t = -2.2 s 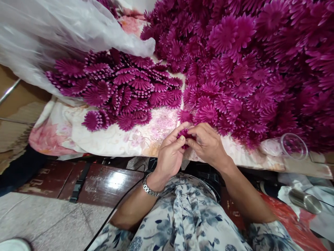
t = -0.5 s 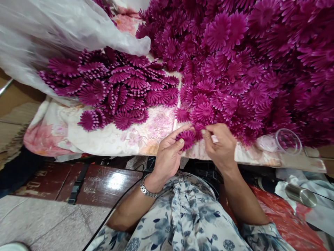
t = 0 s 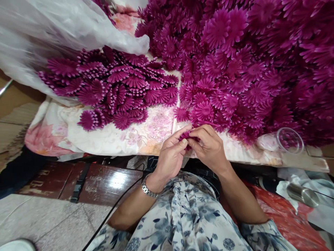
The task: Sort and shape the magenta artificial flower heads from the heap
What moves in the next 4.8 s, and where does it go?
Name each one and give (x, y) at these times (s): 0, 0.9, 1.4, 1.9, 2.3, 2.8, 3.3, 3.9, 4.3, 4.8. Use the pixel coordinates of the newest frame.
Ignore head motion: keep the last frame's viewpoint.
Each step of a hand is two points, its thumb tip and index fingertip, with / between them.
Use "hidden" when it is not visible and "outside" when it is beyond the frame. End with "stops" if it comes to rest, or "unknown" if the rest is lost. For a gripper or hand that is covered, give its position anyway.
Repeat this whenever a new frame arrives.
small stack of magenta flower heads: (186, 139) (184, 135) (192, 134) (196, 137) (194, 135) (191, 136) (195, 136) (195, 135) (193, 138) (189, 138)
left hand: (191, 138)/(192, 126) (181, 133)/(178, 132) (192, 131)/(190, 125) (196, 135)/(195, 126) (194, 133)/(193, 124) (191, 133)/(191, 124) (198, 135)/(197, 125) (196, 133)/(197, 125) (196, 135)/(196, 126) (188, 134)/(188, 127)
right hand: (187, 138)/(186, 139) (216, 129)/(216, 125) (204, 138)/(205, 133) (204, 132)/(204, 134) (209, 132)/(214, 123) (217, 127)/(215, 128) (197, 134)/(197, 137) (193, 137)/(195, 130) (196, 133)/(196, 136) (220, 127)/(219, 117)

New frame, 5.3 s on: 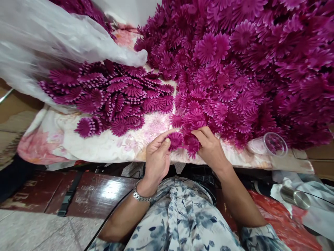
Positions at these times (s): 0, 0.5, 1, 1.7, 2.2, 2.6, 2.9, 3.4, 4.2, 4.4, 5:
small stack of magenta flower heads: (175, 141) (174, 146) (166, 139) (169, 137) (167, 138) (167, 137) (156, 139) (162, 137) (163, 137) (162, 138) (186, 145)
magenta flower head: (176, 121) (176, 121) (176, 121) (176, 121) (176, 121) (176, 121) (168, 124) (173, 121) hidden hidden hidden
left hand: (174, 138)/(174, 130) (172, 142)/(174, 135) (164, 136)/(165, 128) (169, 133)/(170, 127) (166, 133)/(168, 128) (165, 135)/(169, 129) (154, 134)/(157, 128) (160, 133)/(163, 126) (160, 133)/(160, 127) (158, 133)/(159, 127) (191, 152)/(188, 137)
right hand: (202, 139)/(190, 133) (184, 125)/(181, 116) (196, 150)/(198, 130) (183, 119)/(178, 114) (188, 137)/(183, 123) (185, 124)/(177, 116) (183, 130)/(177, 117) (176, 123)/(173, 126) (179, 131)/(170, 118) (184, 133)/(177, 122) (188, 148)/(191, 147)

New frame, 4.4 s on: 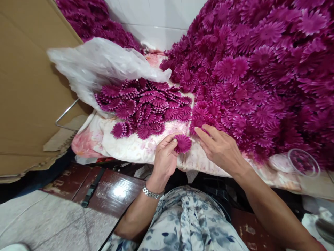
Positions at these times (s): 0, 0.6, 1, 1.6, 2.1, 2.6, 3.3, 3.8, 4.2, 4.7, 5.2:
small stack of magenta flower heads: (183, 144) (203, 152) (204, 152) (207, 151) (210, 152) (209, 153) (207, 152) (205, 150) (204, 150) (210, 151) (204, 148)
left hand: (180, 138)/(180, 133) (209, 158)/(206, 145) (204, 152)/(203, 145) (204, 149)/(204, 146) (209, 151)/(204, 148) (211, 151)/(205, 145) (213, 153)/(211, 146) (209, 150)/(210, 147) (205, 149)/(205, 145) (215, 154)/(216, 149) (205, 146)/(203, 145)
right hand: (202, 140)/(197, 130) (205, 155)/(208, 154) (217, 160)/(217, 150) (283, 166)/(284, 161) (297, 171)/(309, 164) (249, 163)/(244, 163) (213, 150)/(210, 153) (208, 153)/(209, 151) (225, 147)/(221, 146) (209, 152)/(210, 155) (239, 148)/(239, 141)

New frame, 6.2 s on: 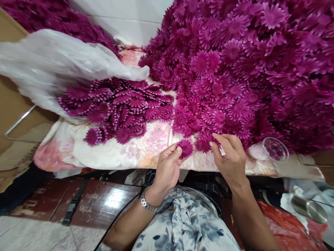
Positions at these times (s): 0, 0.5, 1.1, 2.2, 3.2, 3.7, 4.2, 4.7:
small stack of magenta flower heads: (185, 148) (177, 153) (177, 156) (179, 150) (181, 151) (178, 150) (186, 152) (184, 150)
left hand: (185, 147)/(187, 146) (177, 149)/(182, 149) (177, 152)/(183, 153) (179, 152)/(181, 143) (185, 155)/(188, 152) (179, 148)/(180, 148) (190, 155)/(192, 148) (186, 149)/(185, 151)
right hand: (214, 144)/(213, 134) (218, 149)/(215, 142) (207, 152)/(205, 149) (185, 149)/(182, 151) (184, 154)/(184, 157) (207, 139)/(208, 133) (190, 153)/(187, 155) (202, 144)/(202, 139)

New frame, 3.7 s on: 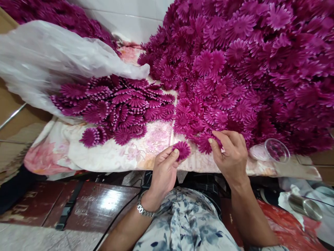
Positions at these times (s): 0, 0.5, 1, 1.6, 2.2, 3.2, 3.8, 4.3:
small stack of magenta flower heads: (181, 151) (189, 153) (188, 151) (189, 150) (190, 150) (192, 153) stops
left hand: (183, 148)/(183, 149) (194, 156)/(196, 149) (190, 150)/(189, 152) (191, 151)/(192, 149) (190, 149)/(190, 151) (194, 153)/(192, 154) (196, 158)/(194, 153) (197, 158)/(196, 154)
right hand: (211, 140)/(211, 133) (193, 153)/(190, 156) (205, 144)/(205, 140) (195, 151)/(193, 150) (203, 155)/(204, 149) (204, 151)/(206, 141) (199, 155)/(195, 155) (199, 155)/(194, 156)

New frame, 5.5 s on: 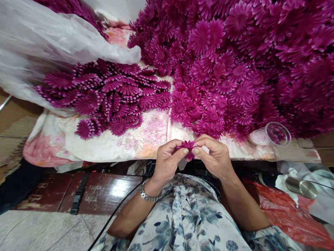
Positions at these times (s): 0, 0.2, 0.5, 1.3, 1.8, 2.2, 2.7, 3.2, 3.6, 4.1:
small stack of magenta flower heads: (188, 149) (188, 147) (188, 151) (181, 148) (185, 137) (179, 142) (178, 145) (182, 139) (175, 144) hidden
left hand: (189, 149)/(189, 152) (191, 148)/(191, 148) (189, 146)/(187, 153) (181, 134)/(177, 146) (192, 140)/(188, 138) (185, 136)/(182, 141) (181, 135)/(175, 145) (186, 136)/(182, 139) (187, 141)/(179, 148) (175, 135)/(174, 140)
right hand: (192, 149)/(193, 152) (195, 146)/(195, 152) (193, 146)/(198, 159) (220, 117)/(224, 107) (192, 139)/(189, 138) (195, 142)/(189, 139) (214, 121)/(212, 118) (192, 144)/(189, 136) (183, 149)/(182, 144) (215, 117)/(214, 120)

